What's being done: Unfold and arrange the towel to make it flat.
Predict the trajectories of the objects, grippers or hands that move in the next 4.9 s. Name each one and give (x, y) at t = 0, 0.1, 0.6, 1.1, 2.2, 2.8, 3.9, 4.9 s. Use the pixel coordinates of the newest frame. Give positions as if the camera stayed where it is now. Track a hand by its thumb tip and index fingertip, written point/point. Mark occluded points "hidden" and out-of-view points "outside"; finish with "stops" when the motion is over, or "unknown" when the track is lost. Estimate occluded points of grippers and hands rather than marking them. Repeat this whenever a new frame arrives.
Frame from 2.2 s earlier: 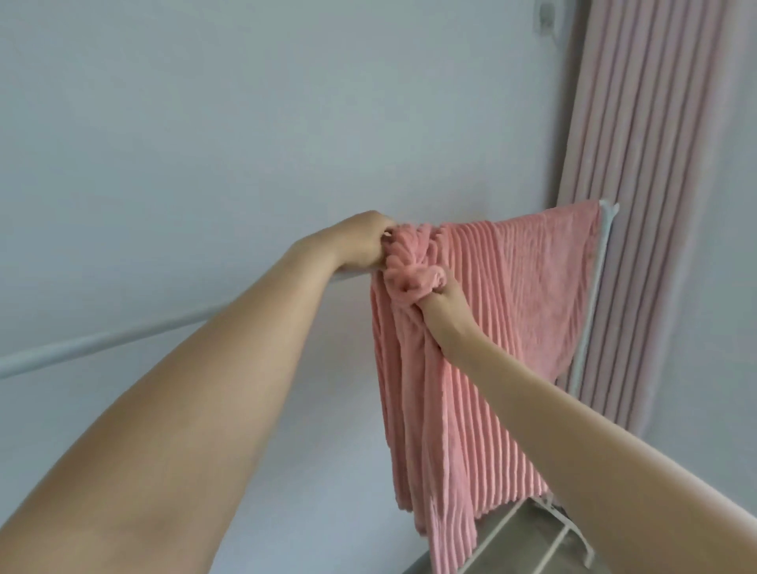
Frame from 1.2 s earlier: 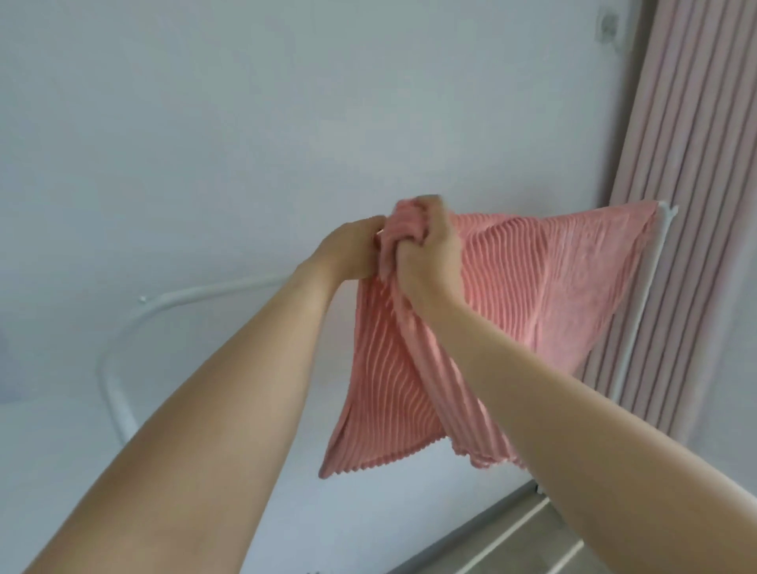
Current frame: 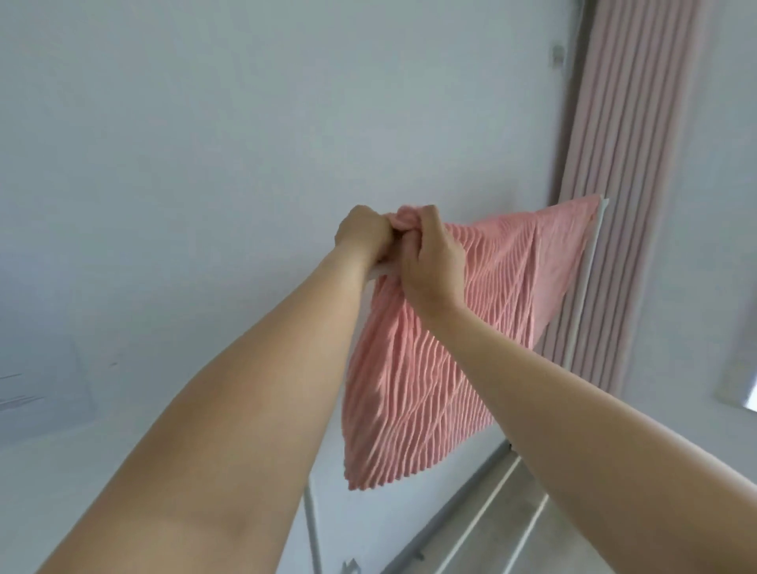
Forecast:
pink ribbed towel: (491, 305) (501, 308) (493, 317) (487, 333) (435, 326) (415, 357) (394, 376) (391, 358)
left hand: (382, 228)/(390, 232) (368, 236)/(374, 237) (342, 255)/(334, 269) (328, 256)/(336, 271) (304, 303)/(331, 314) (272, 305)/(276, 313) (289, 443)/(309, 426) (325, 489)/(336, 483)
right hand: (418, 233)/(405, 228) (445, 249)/(439, 247) (429, 288)/(424, 288) (399, 284)/(390, 300) (331, 273)/(325, 285) (308, 335)/(306, 348) (299, 464)/(327, 463) (327, 519)/(313, 510)

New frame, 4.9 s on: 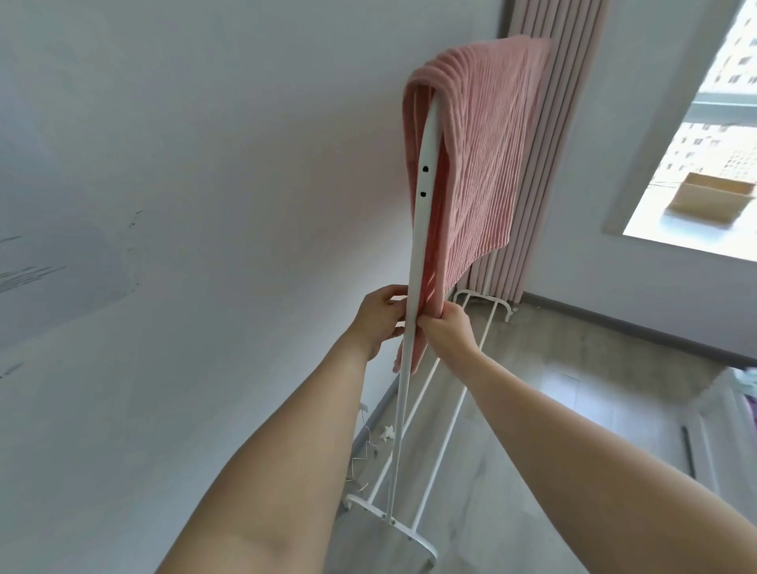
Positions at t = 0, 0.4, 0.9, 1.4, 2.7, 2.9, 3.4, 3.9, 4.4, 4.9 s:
pink ribbed towel: (479, 166) (477, 165) (470, 172) (476, 186) (369, 172) (369, 172) (369, 172) (377, 195) (391, 202) (420, 178)
left hand: (413, 305)/(418, 300) (414, 307)/(419, 301) (354, 288)/(359, 297) (392, 340)/(392, 352) (605, 254)/(585, 251) (600, 210)/(582, 207) (580, 113)/(570, 114) (555, 35)/(543, 37) (534, 38)/(517, 52) (528, 44)/(516, 45)
right hand: (425, 324)/(411, 321) (428, 329)/(414, 329) (427, 350)/(422, 357) (417, 350)/(425, 365) (663, 259)/(660, 255) (645, 216)/(645, 209) (595, 128)/(594, 119) (545, 39)/(538, 44) (524, 34)/(522, 44) (531, 26)/(527, 34)

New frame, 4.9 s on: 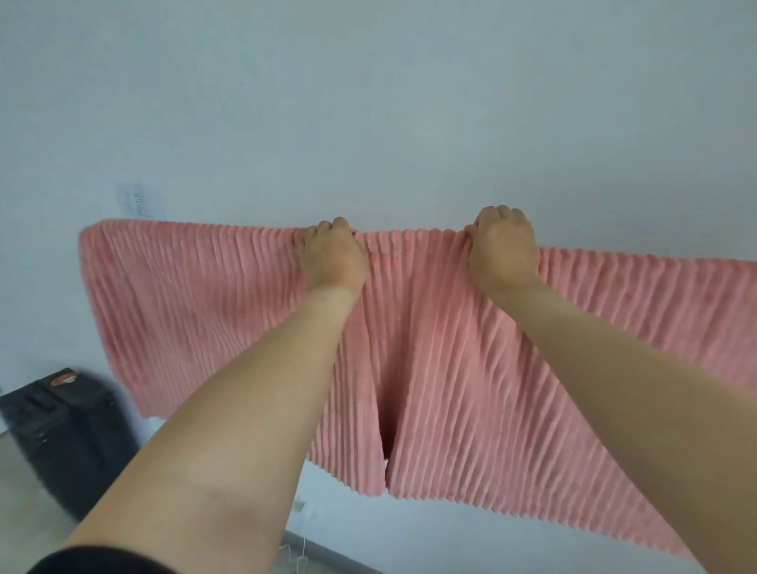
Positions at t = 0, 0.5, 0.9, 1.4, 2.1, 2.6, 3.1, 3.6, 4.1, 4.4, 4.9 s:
pink ribbed towel: (408, 355) (392, 364) (412, 357) (422, 359) (523, 383) (681, 390) (676, 390) outside outside outside outside
left hand: (340, 240)/(343, 238) (341, 240)/(343, 238) (353, 235)/(350, 242) (373, 236)/(369, 246) (673, 289)/(660, 285) outside outside outside outside outside outside
right hand: (480, 223)/(484, 234) (424, 230)/(432, 245) (502, 234)/(501, 244) (473, 232)/(482, 243) outside outside outside outside outside outside outside

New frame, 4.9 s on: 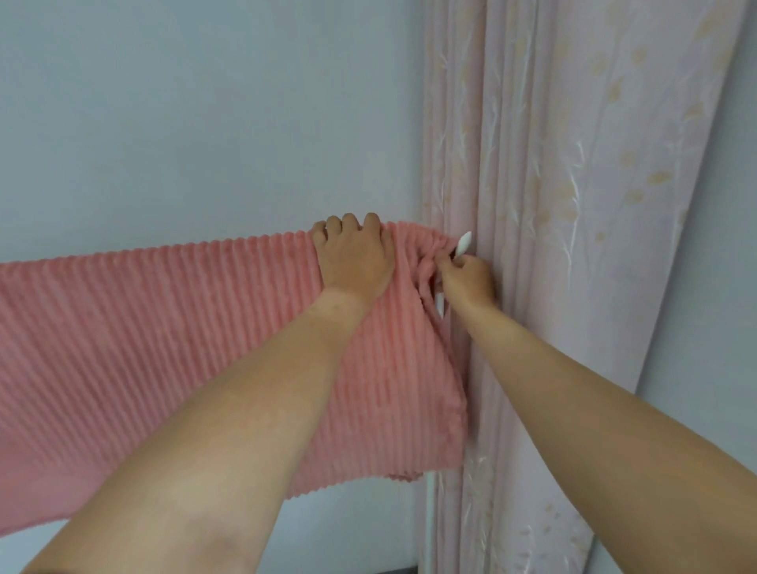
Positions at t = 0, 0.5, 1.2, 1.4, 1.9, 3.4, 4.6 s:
pink ribbed towel: (201, 349) (184, 357) (207, 367) (226, 364) (244, 345) (151, 374) outside
left hand: (378, 231)/(366, 236) (357, 237)/(349, 236) (429, 379)/(414, 369) (457, 369)/(407, 354) (401, 417)/(402, 401) (314, 229)/(303, 253) outside
right hand: (450, 251)/(443, 282) (448, 248)/(448, 261) (449, 377)/(437, 364) (454, 375)/(442, 369) (440, 431)/(447, 414) (374, 215)/(384, 239) outside

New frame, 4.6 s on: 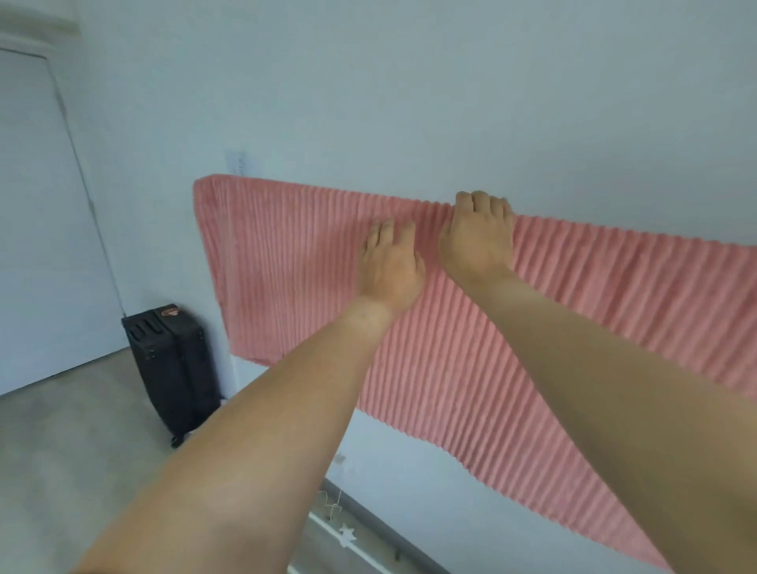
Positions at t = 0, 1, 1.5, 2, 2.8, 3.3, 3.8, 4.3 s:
pink ribbed towel: (438, 325) (281, 258) (282, 257) (234, 234) (204, 224) (180, 202) (168, 196) (199, 228)
left hand: (409, 254)/(402, 226) (205, 258)/(218, 252) (228, 273)/(227, 268) (224, 259)/(228, 274) (217, 236)/(216, 239) (199, 195)/(214, 179) (205, 178)/(215, 176) (207, 196)/(230, 186)
right hand: (463, 222)/(466, 204) (227, 266)/(239, 264) (231, 274)/(244, 284) (214, 254)/(216, 266) (197, 277)/(187, 273) (191, 217)/(186, 223) (189, 179)/(194, 182) (200, 191)/(215, 169)

